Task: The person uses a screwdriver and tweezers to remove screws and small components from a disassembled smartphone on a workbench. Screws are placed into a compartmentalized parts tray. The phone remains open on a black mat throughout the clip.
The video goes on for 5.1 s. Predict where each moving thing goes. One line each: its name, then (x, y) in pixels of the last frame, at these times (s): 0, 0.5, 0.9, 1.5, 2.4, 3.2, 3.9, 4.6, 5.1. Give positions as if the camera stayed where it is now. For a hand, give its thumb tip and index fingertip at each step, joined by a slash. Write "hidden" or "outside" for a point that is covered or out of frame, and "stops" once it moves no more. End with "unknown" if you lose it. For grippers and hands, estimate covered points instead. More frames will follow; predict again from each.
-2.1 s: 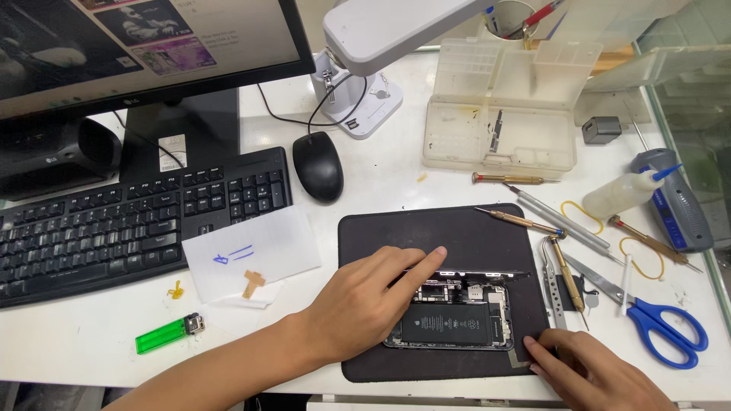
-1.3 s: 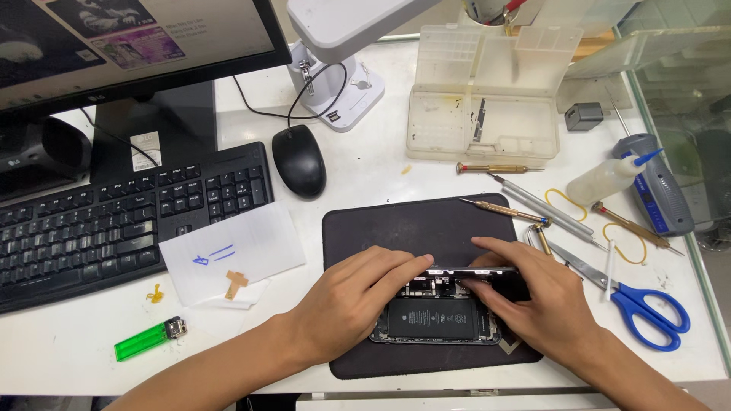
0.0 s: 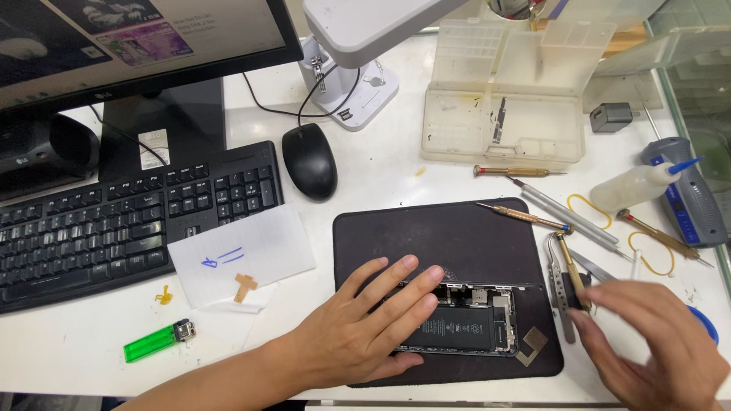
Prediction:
opened smartphone: (455, 320) (456, 320) (454, 319) (452, 314) (440, 310) (437, 321) stops
small metal cover plate: (531, 346) (522, 363) (524, 367) (453, 327) hidden hidden hidden hidden hidden
left hand: (421, 366)/(432, 299) (423, 365)/(427, 295) (423, 368)/(425, 294) (425, 367)/(424, 295) (425, 367)/(425, 293) (419, 366)/(428, 309) (419, 367)/(425, 318) (420, 366)/(426, 315) (425, 362)/(431, 309)
right hand: (574, 311)/(598, 277) (549, 390)/(529, 359) (560, 398)/(542, 369) (505, 364)/(476, 339) (475, 336)/(451, 305) (459, 329)/(448, 304) (453, 332)/(442, 303) (453, 333)/(444, 304) (446, 336)/(446, 318)

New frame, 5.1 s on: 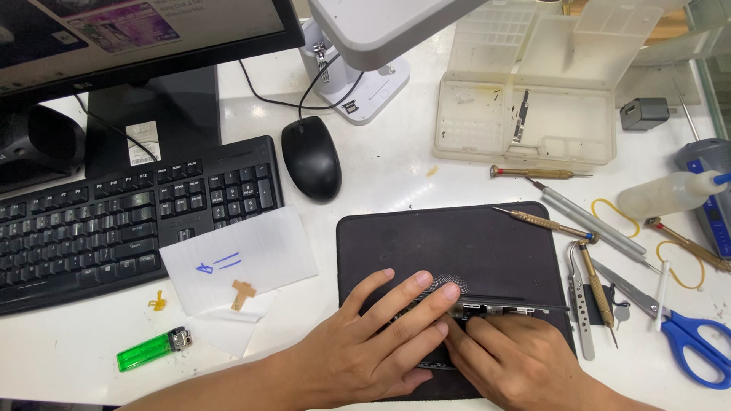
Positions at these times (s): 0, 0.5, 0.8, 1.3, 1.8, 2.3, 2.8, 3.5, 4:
left hand: (432, 379)/(440, 326) (432, 379)/(444, 320) (431, 380)/(445, 321) (428, 383)/(442, 326) (427, 383)/(425, 331) (428, 382)/(426, 331) (428, 385)/(424, 336) (429, 387)/(425, 335) (428, 383)/(426, 330)
right hand: (455, 349)/(455, 331) (451, 335)/(457, 323) (456, 342)/(457, 327) (467, 350)/(452, 322) (475, 350)/(472, 323) (474, 351)/(467, 322) (474, 347)/(466, 318) (475, 343)/(468, 317) (472, 341)/(465, 310)

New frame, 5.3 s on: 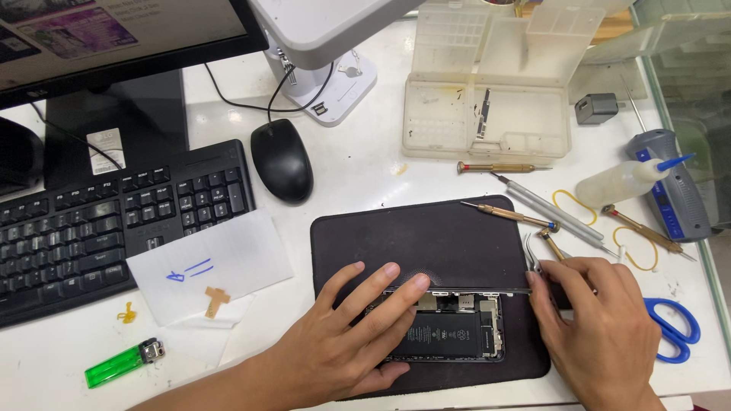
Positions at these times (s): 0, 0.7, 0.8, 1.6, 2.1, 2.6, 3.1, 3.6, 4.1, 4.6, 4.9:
curved metal tweezers: (535, 268) (470, 342) (472, 340) (463, 335) (466, 336) (461, 339) stops
right hand: (535, 280)/(548, 265) (471, 358)/(475, 330) (467, 351)/(469, 321) (466, 340)/(463, 322) (469, 342)/(465, 325) (461, 345)/(461, 326) stops

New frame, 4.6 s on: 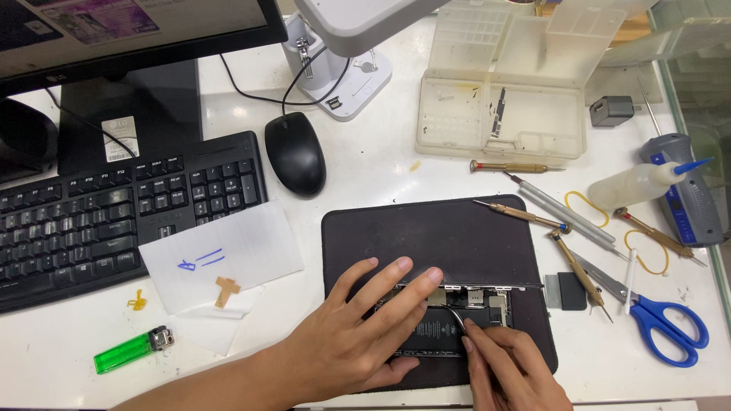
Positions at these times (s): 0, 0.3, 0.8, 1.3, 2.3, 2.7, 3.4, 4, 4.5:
curved metal tweezers: (468, 336) (469, 336) (468, 335) (498, 346) (588, 325) stops
brass screwdriver with red-ringed cap: (656, 233) (656, 233) (656, 233) (656, 233) (656, 233) (656, 233) (656, 233) (656, 233) (675, 227)
left hand: (417, 371)/(418, 316) (417, 369)/(419, 314) (418, 372)/(420, 315) (416, 366)/(418, 313) (417, 364)/(420, 305) (414, 362)/(420, 304) (418, 362)/(418, 306) (422, 362)/(416, 306) (409, 318)/(419, 302)
right hand: (470, 349)/(468, 327) (472, 346)/(470, 326) (470, 346)/(468, 326) (500, 359)/(502, 340) (590, 280)/(594, 257) (639, 239)/(647, 228) (669, 243)/(678, 234) (700, 242)/(706, 230) (696, 243)/(702, 230)

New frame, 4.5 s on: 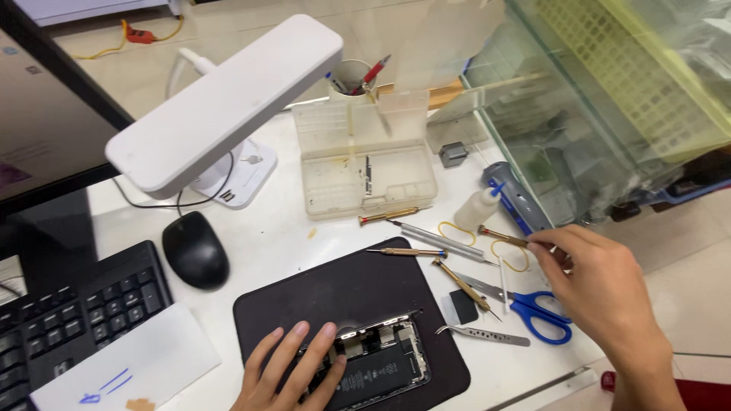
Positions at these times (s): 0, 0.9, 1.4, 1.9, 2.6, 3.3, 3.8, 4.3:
brass screwdriver with red-ringed cap: (514, 241) (518, 275) (373, 155) (372, 159) (450, 237) (410, 390) (390, 386) (376, 383)
left hand: (336, 379)/(341, 360) outside/(339, 372) outside/(334, 370) outside/(337, 369) outside/(333, 369) outside/(337, 369) (341, 409)/(336, 368) (340, 407)/(334, 366)
right hand: (533, 250)/(535, 238) (507, 271)/(513, 257) (369, 157)/(381, 124) (369, 160)/(373, 133) (444, 238)/(480, 192) (391, 410)/(401, 378) (382, 387)/(410, 343) (373, 382)/(399, 339)

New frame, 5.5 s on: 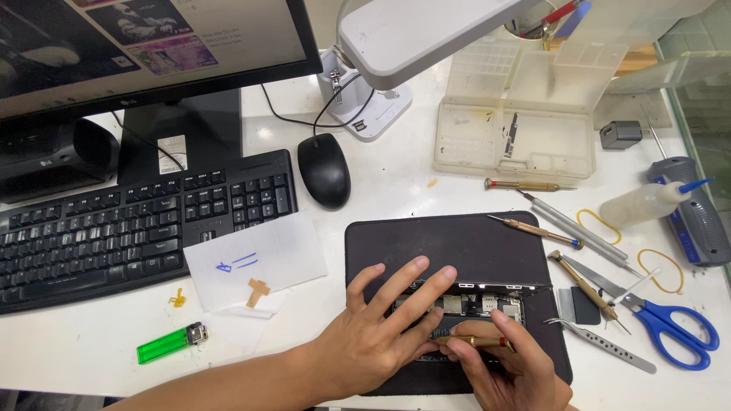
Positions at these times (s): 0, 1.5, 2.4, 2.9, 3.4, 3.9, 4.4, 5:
opened smartphone: (460, 317) (448, 329) (446, 329) (446, 330) (444, 332) (438, 333) (439, 332) (457, 325)
brass screwdriver with red-ringed cap: (473, 341) (455, 299) (453, 299) (444, 301) (433, 304) (429, 307) (430, 303) (473, 314)
left hand: (437, 356)/(436, 317) (436, 378)/(436, 317) stops
right hand: (462, 343)/(502, 309) (447, 305)/(467, 278) (443, 303)/(462, 275) (438, 307)/(449, 281) (441, 309)/(438, 276) (438, 305)/(434, 282) (431, 300)/(433, 280) (471, 318)/(507, 301)

